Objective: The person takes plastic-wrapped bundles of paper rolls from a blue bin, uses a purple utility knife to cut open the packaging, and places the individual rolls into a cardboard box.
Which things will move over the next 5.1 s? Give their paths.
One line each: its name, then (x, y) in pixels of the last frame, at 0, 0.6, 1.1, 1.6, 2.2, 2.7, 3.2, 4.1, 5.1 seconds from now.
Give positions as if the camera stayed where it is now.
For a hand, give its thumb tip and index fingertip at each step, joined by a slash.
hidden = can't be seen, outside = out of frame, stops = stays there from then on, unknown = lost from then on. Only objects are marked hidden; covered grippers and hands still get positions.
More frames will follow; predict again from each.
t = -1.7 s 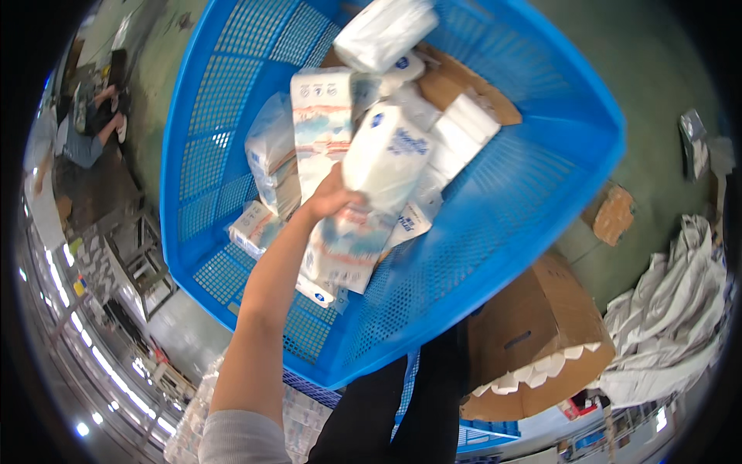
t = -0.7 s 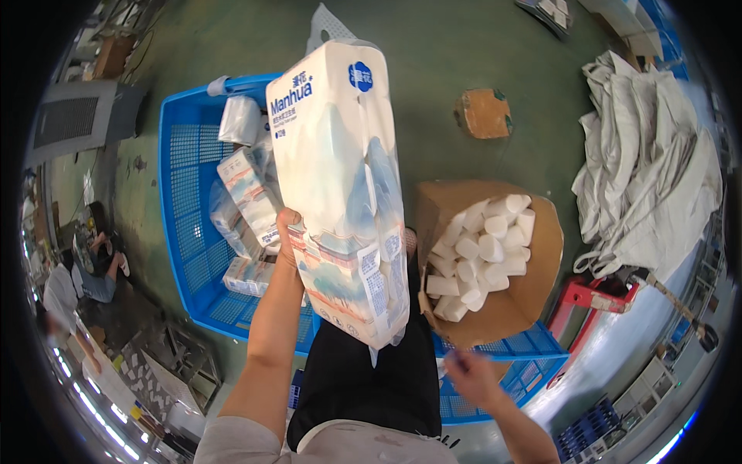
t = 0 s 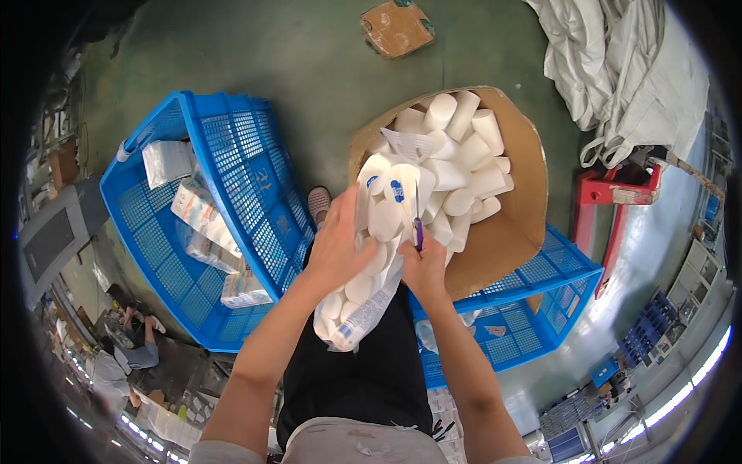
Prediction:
purple utility knife: (417, 226) (423, 208) (423, 168) (399, 326) (375, 349) (385, 364) (410, 348) (440, 320) (445, 320)
Manhua plastic paper roll pack: (373, 249) (369, 252) (360, 254) (362, 236) (360, 241) (372, 257) (378, 253) (384, 254) (387, 252)
left hand: (367, 239)/(352, 185) (373, 180)/(396, 169) (363, 160)/(366, 155) (328, 313)/(325, 297) (319, 332)/(319, 304) (338, 334)/(341, 319) (371, 215)/(396, 206) (401, 241)/(424, 224) (425, 266)/(427, 236)
right hand: (407, 245)/(408, 233) (424, 232)/(431, 201) (412, 191)/(406, 194) (383, 305)/(382, 304) (373, 334)/(372, 327) (377, 343)/(371, 346) (399, 347)/(389, 321) (426, 335)/(420, 323) (431, 329)/(431, 325)

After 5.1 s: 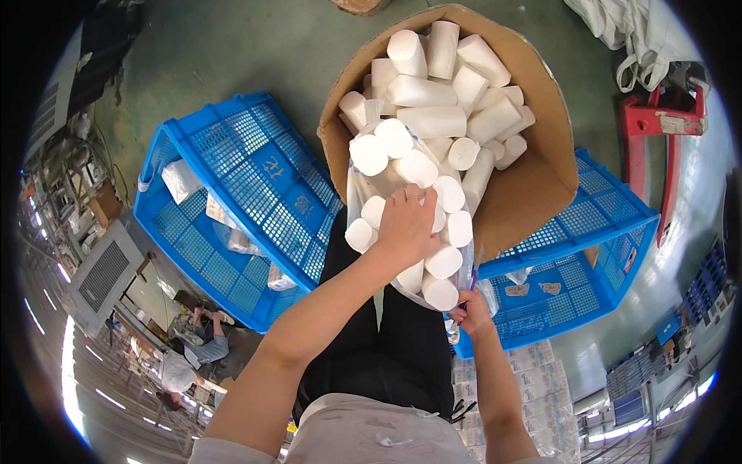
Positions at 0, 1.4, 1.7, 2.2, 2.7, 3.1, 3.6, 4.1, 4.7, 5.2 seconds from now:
purple utility knife: (471, 287) (499, 290) (510, 288) (547, 368) hidden hidden hidden hidden (216, 299) (383, 202)
Manhua plastic paper roll pack: (408, 215) (429, 220) (420, 270) (494, 317) (467, 304) stops
Manhua plastic paper roll pack: (220, 211) (220, 211) (220, 211) (220, 211) (220, 211) (244, 215) (245, 199) (230, 299) (204, 303) (295, 264)
left hand: (429, 230)/(426, 195) (412, 202)/(437, 189) (411, 266)/(427, 239) (378, 310)/(388, 307) (267, 243)/(269, 240) (247, 224)/(251, 228) (267, 202)/(253, 199) (244, 302)/(243, 283) (241, 335)/(244, 298) (302, 272)/(326, 246)
right hand: (455, 298)/(456, 293) (499, 268)/(491, 268) (490, 305)/(474, 288) (533, 368)/(524, 362) (557, 364)/(545, 371) (559, 362)/(555, 371) (361, 209)/(377, 203) (237, 260)/(250, 237) (220, 321)/(239, 328) (372, 234)/(379, 236)

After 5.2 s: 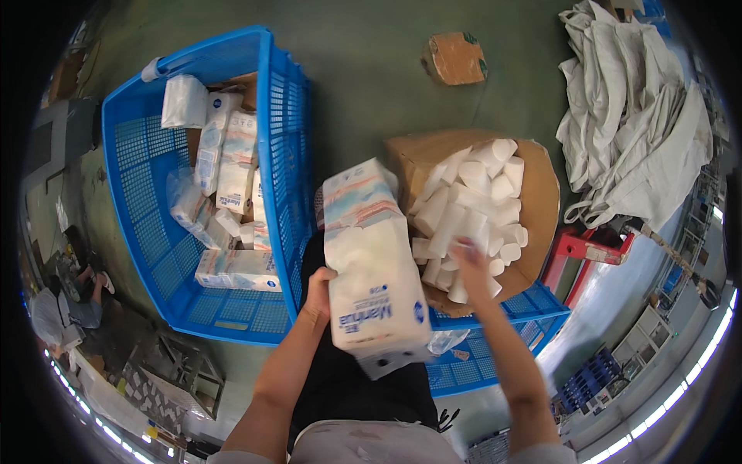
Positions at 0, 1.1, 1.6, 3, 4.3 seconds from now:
purple utility knife: (464, 244) (485, 274) (494, 223) (438, 297) (521, 378)
Manhua plastic paper roll pack: (371, 267) (454, 241) (452, 236) (420, 236) (475, 317)
left hand: (334, 276)/(359, 259) (478, 259)/(463, 212) (451, 208)/(456, 186) (388, 297)/(377, 295) (428, 403)/(417, 364)
right hand: (448, 264)/(440, 267) (473, 280)/(476, 267) (483, 229)/(493, 217) (429, 298)/(422, 291) (503, 399)/(502, 400)

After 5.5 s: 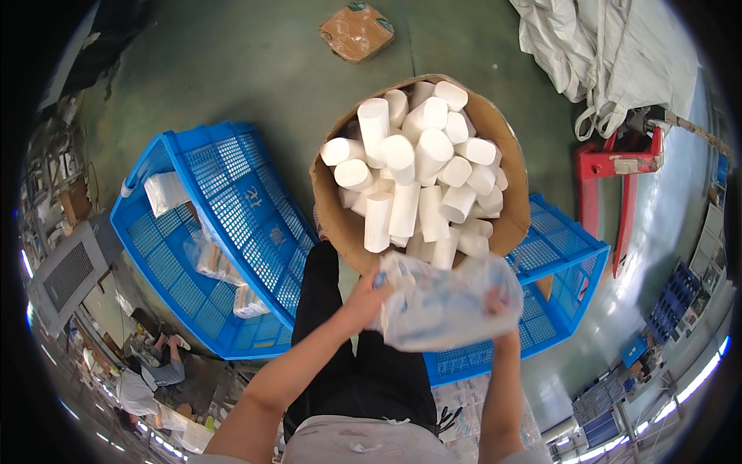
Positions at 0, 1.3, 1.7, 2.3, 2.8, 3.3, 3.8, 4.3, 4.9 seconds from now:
purple utility knife: hidden (406, 166) (360, 274) (478, 131) (495, 174) (275, 274) (387, 198) (401, 169) (342, 197)
Manhua plastic paper roll pack: (446, 304) (444, 319) stops
Manhua plastic paper roll pack: hidden hidden hidden hidden hidden hidden (243, 237) (255, 226) (267, 239)
white paper roll: hidden (402, 157) (333, 280) (233, 313) hidden hidden hidden hidden hidden
white paper roll: hidden hidden hidden (464, 143) (465, 156) (293, 312) (247, 305) (240, 267) (240, 267)
left hand: (393, 284)/(396, 269) (280, 313)/(285, 310) (323, 316)/(306, 273) (245, 324)/(225, 311) (336, 309)/(326, 285) (298, 331)/(288, 297) (249, 317)/(240, 316) (248, 227)/(238, 226) (258, 246)/(253, 236)
right hand: (492, 294)/(491, 289) (401, 176)/(414, 160) (346, 294)/(356, 267) (458, 142)/(472, 129) (465, 182)/(490, 155) (272, 306)/(270, 278) (366, 196)/(374, 185) (389, 189)/(399, 165) (340, 217)/(339, 186)

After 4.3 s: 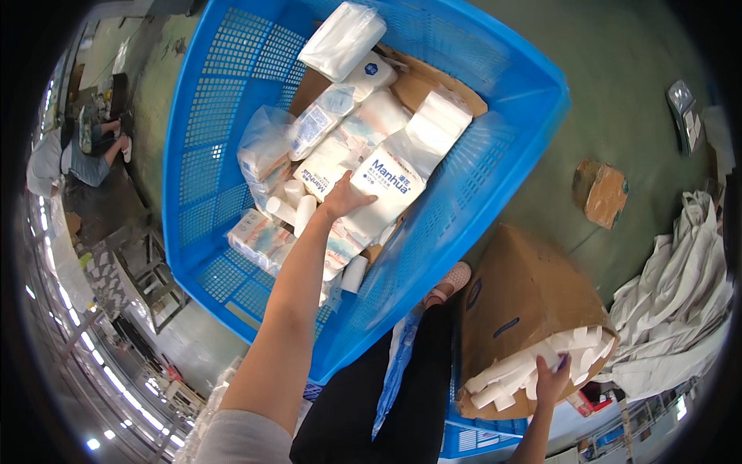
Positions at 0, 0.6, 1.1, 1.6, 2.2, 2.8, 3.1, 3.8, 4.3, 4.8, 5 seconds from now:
purple utility knife: (562, 363) (534, 351) (487, 359) (540, 383) (464, 400) (553, 364) (561, 400) hidden hidden hidden hidden
Manhua plastic paper roll pack: (371, 203) (368, 229) (278, 208) (432, 90) (432, 90) (432, 90) (432, 90) (432, 90) hidden hidden hidden
white paper roll: hidden hidden hidden (539, 373) (517, 356) (294, 309) (362, 399) hidden hidden hidden hidden
white paper roll: hidden hidden hidden hidden (527, 378) (541, 351) (553, 385) hidden hidden hidden hidden
left hand: (371, 202)/(349, 174) (359, 232)/(356, 206) (257, 244)/(246, 218) (509, 367)/(518, 357) (510, 373)/(527, 334) (302, 318)/(274, 291) (364, 422)/(373, 395) unknown
right hand: (543, 361)/(560, 355) (513, 356)/(534, 335) (483, 364)/(496, 351) (533, 374)/(536, 369) (458, 398)/(458, 394) (549, 358)/(548, 368) (550, 391)/(563, 393) unknown

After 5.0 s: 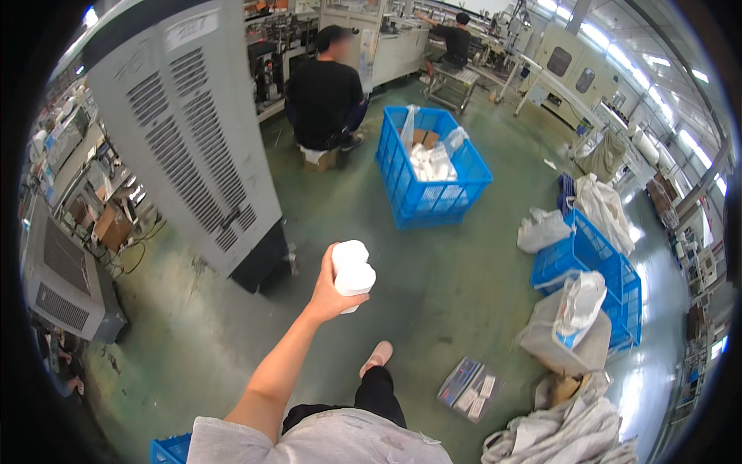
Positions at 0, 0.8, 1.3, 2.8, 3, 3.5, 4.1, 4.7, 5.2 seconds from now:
purple utility knife: hidden hidden (529, 221) hidden hidden hidden hidden (297, 278) (219, 385)
white paper roll: (354, 282) (403, 128) (414, 112) (392, 107) (411, 104) (411, 147) (429, 280) (363, 407) hidden
white paper roll: (350, 255) (394, 122) (405, 109) (383, 107) (403, 103) (401, 144) (419, 303) (372, 418) hidden
left hand: (366, 299)/(338, 246) (413, 127)/(389, 119) (422, 115)/(399, 104) (400, 107)/(383, 103) (417, 105)/(402, 100) (409, 137)/(396, 143) (423, 291)/(412, 290) (376, 429)/(360, 423) outside
right hand: (455, 436)/(448, 443) (498, 260)/(500, 262) (522, 224)/(523, 225) (475, 238)/(474, 241) (477, 230)/(475, 232) (457, 174)/(457, 177) (379, 217)/(381, 217) (306, 280)/(309, 277) (229, 384)/(232, 385)

